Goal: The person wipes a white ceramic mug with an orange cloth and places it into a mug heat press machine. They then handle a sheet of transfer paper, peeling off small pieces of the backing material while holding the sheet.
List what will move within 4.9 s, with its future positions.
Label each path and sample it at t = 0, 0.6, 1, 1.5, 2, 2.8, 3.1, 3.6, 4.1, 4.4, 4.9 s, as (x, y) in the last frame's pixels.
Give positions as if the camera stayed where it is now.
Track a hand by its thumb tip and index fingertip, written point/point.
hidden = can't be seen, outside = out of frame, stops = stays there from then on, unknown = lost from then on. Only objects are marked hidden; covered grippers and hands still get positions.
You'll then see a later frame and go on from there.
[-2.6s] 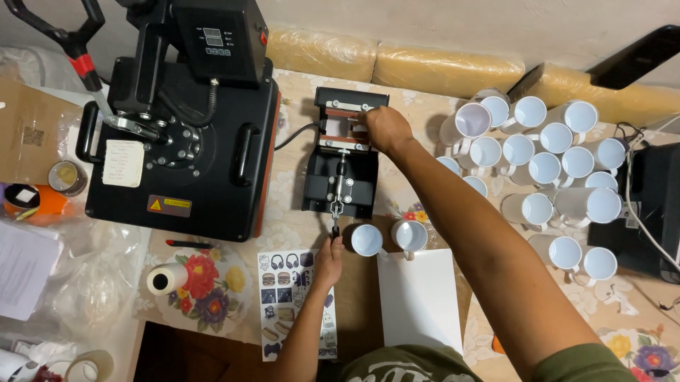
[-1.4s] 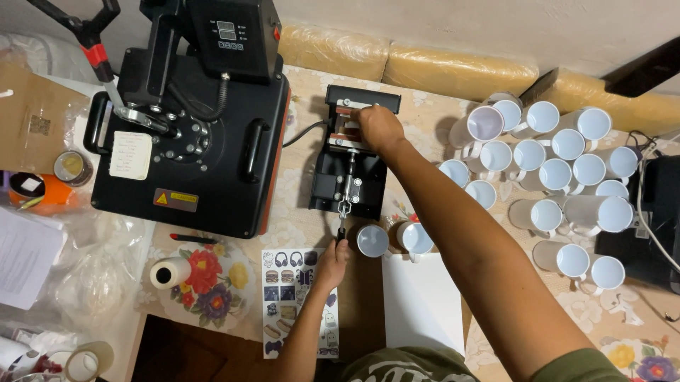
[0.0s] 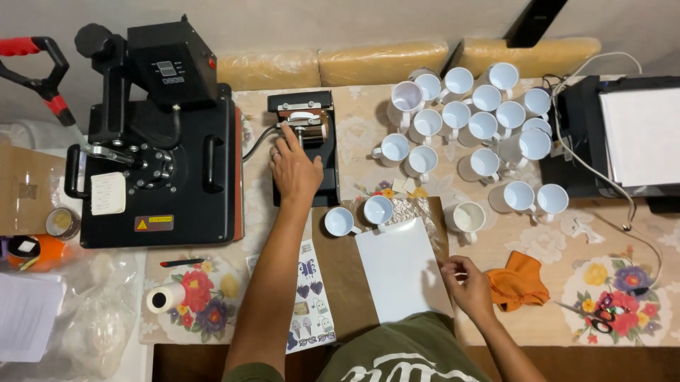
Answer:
blank glossy white sheet: (403, 271) (404, 277) (399, 275) (407, 276) (405, 277) (408, 282) (408, 286) (408, 288) stops
black mug press lever: (287, 133) (292, 147) stops
left hand: (319, 158)/(282, 124) (401, 304)/(378, 281) (390, 292)/(361, 289) (385, 287)/(372, 292) (386, 289)/(367, 289) (378, 282)/(371, 284) (379, 281)/(371, 283) (377, 282)/(369, 282) (380, 287)/(372, 287) (366, 271)/(360, 270) (346, 248)/(328, 247)
right hand: (445, 270)/(448, 261) (485, 289)/(495, 265) (497, 296)/(497, 268) (441, 302)/(450, 281) (433, 293)/(439, 295) (430, 302)/(442, 296) (436, 303)/(444, 301) (437, 298)/(445, 296) (439, 299)/(450, 297) (422, 260)/(427, 254) (380, 208)/(383, 202)

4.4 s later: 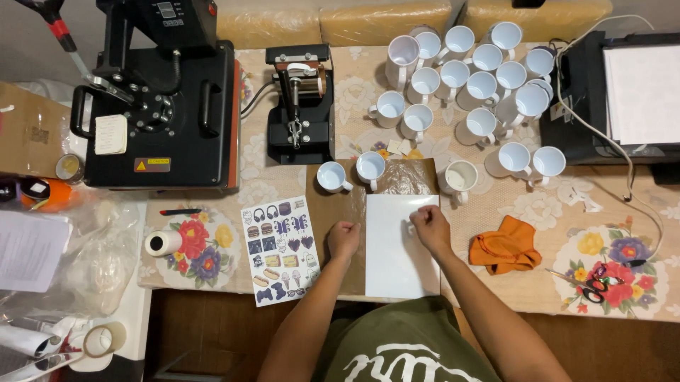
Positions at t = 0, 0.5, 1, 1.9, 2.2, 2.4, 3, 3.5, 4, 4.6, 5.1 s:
printed transfer paper sheet: (280, 250) (280, 250) (280, 250) (280, 250) (283, 251) (282, 250) (281, 250) (367, 244) (391, 253) (399, 250) (403, 246)
white ceramic mug: (331, 176) (331, 176) (325, 175) (315, 172) stops
white ceramic mug: (371, 167) (366, 167) (357, 169) (349, 168) stops
left hand: (358, 225)/(353, 226) (338, 199)/(321, 200) (315, 181)/(312, 180) (278, 226)/(270, 228) (273, 254)/(250, 260) (275, 252)/(243, 259) (270, 257)/(262, 252) (397, 253)/(389, 248) (393, 249)/(382, 242) (377, 248)/(364, 236) (377, 239)/(364, 231)
right hand: (413, 216)/(419, 212) (374, 164)/(378, 160) (363, 170)/(370, 163) (385, 204)/(391, 197) (413, 244)/(419, 238) (414, 253)/(420, 247) (426, 264)/(432, 260) (409, 258)/(399, 244) (423, 273)/(431, 259) (429, 268)/(442, 259) (426, 262)/(439, 258)

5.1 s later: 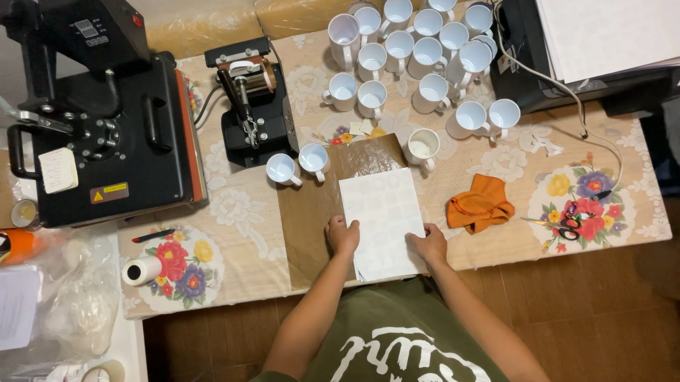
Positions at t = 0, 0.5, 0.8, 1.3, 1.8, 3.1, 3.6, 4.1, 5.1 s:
printed transfer paper sheet: (384, 225) (385, 225) (389, 221) (385, 208) (425, 261) (418, 242) (411, 250) (375, 181) (479, 127)
left hand: (356, 223)/(342, 218) (359, 213)/(352, 217) (364, 213)/(358, 210) (348, 197)/(343, 185) (360, 226)/(365, 209) (356, 253)/(356, 217) (357, 261)/(351, 225) (333, 208)/(316, 172) (433, 150)/(420, 108)
right hand: (407, 235)/(419, 229) (406, 233)/(422, 225) (406, 232)/(421, 225) (434, 190)/(432, 179) (515, 172)/(481, 131) (489, 193)/(489, 165) (468, 165)/(473, 132) (434, 216)/(435, 194) (535, 175)/(535, 155)

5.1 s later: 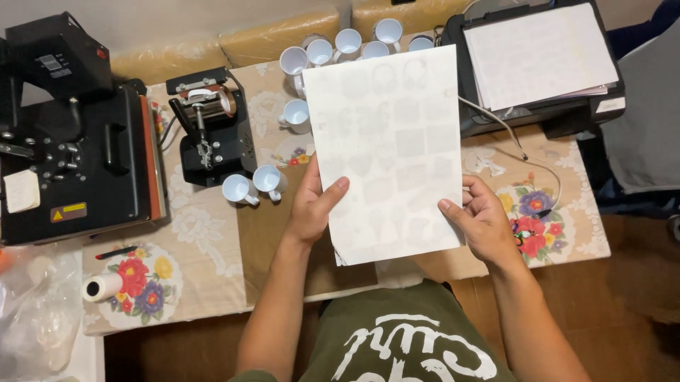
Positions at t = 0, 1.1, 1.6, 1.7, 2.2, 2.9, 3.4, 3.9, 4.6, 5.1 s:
printed transfer paper sheet: (388, 157) (596, 75) (587, 87) (585, 91) (544, 127) (507, 138) (440, 182) (340, 247) (330, 248) (329, 240)
left hand: (342, 179)/(333, 140) (479, 191)/(474, 160) (481, 202)/(476, 177) (484, 180)/(475, 157) (444, 134)/(438, 118) (436, 142)/(424, 136) (380, 186)/(368, 183) (311, 237)/(300, 229) (310, 235)/(299, 231) (310, 229)/(297, 226)
right hand: (443, 201)/(444, 182) (576, 148)/(578, 131) (569, 155)/(566, 139) (564, 158)/(561, 143) (538, 180)/(530, 166) (511, 191)/(504, 172) (470, 205)/(462, 192) (380, 247)/(379, 232) (368, 255)/(370, 243) (374, 181)/(369, 173)

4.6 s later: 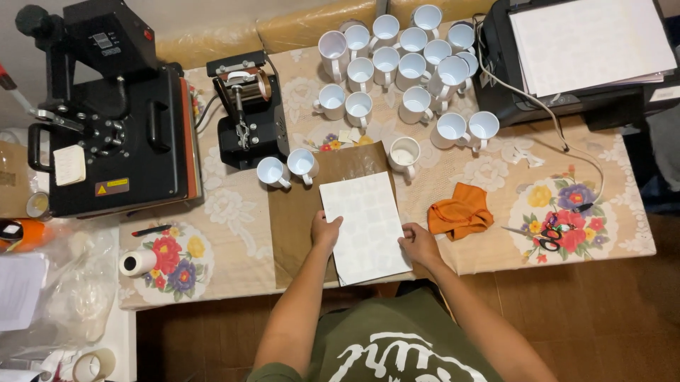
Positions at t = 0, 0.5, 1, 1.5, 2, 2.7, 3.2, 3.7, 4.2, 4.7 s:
printed transfer paper sheet: (367, 228) (366, 219) (367, 207) (360, 210) (356, 213) (341, 201) stops
small white tape strip: hidden hidden hidden hidden (409, 148) (375, 162) (363, 164) (365, 168) (363, 172) (367, 177)
left hand: (343, 217)/(331, 214) (343, 211)/(329, 208) (343, 205)/(330, 203) (340, 206)/(328, 202) (340, 211)/(327, 201) (366, 180)/(364, 172) (372, 181)/(368, 176) (370, 178)/(368, 179) (368, 180)/(365, 179) (372, 184)/(369, 181)
right hand: (400, 240)/(402, 228) (411, 163)/(406, 155) (401, 163)/(401, 162) (402, 159)/(399, 153) (409, 150)/(408, 145) (372, 156)/(372, 156) (366, 159)/(359, 162) (369, 164)/(361, 169) (369, 171)/(360, 172) (372, 177)/(365, 175)

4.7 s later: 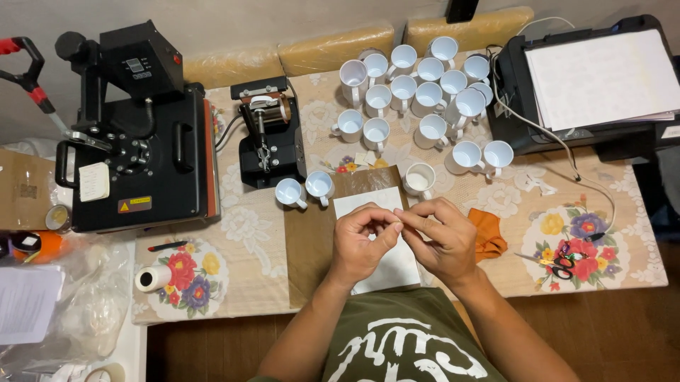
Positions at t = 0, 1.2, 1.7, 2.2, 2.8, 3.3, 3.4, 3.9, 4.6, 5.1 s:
printed transfer paper sheet: (389, 265) (389, 265) (389, 265) (389, 265) (389, 265) (385, 234) (383, 234) (381, 233) (371, 204) (411, 209)
small white tape strip: (397, 216) (404, 216) (406, 216) (460, 213) hidden hidden hidden hidden hidden (467, 194)
left hand: (402, 223)/(398, 220) (405, 222)/(401, 221) (404, 220)/(401, 221) (398, 217)/(394, 215) (401, 224)/(398, 217) (357, 232)/(335, 230) (357, 229)/(335, 229) (351, 227)/(338, 229) (333, 198)/(330, 192) (348, 211)/(351, 194)
right hand: (402, 217)/(396, 216) (407, 218)/(399, 213) (413, 212)/(404, 212) (459, 204)/(443, 207) (548, 185)/(534, 184) (479, 202)/(473, 202) (426, 226)/(424, 223) (399, 234)/(401, 232) (418, 204)/(406, 184) (475, 181)/(434, 153)

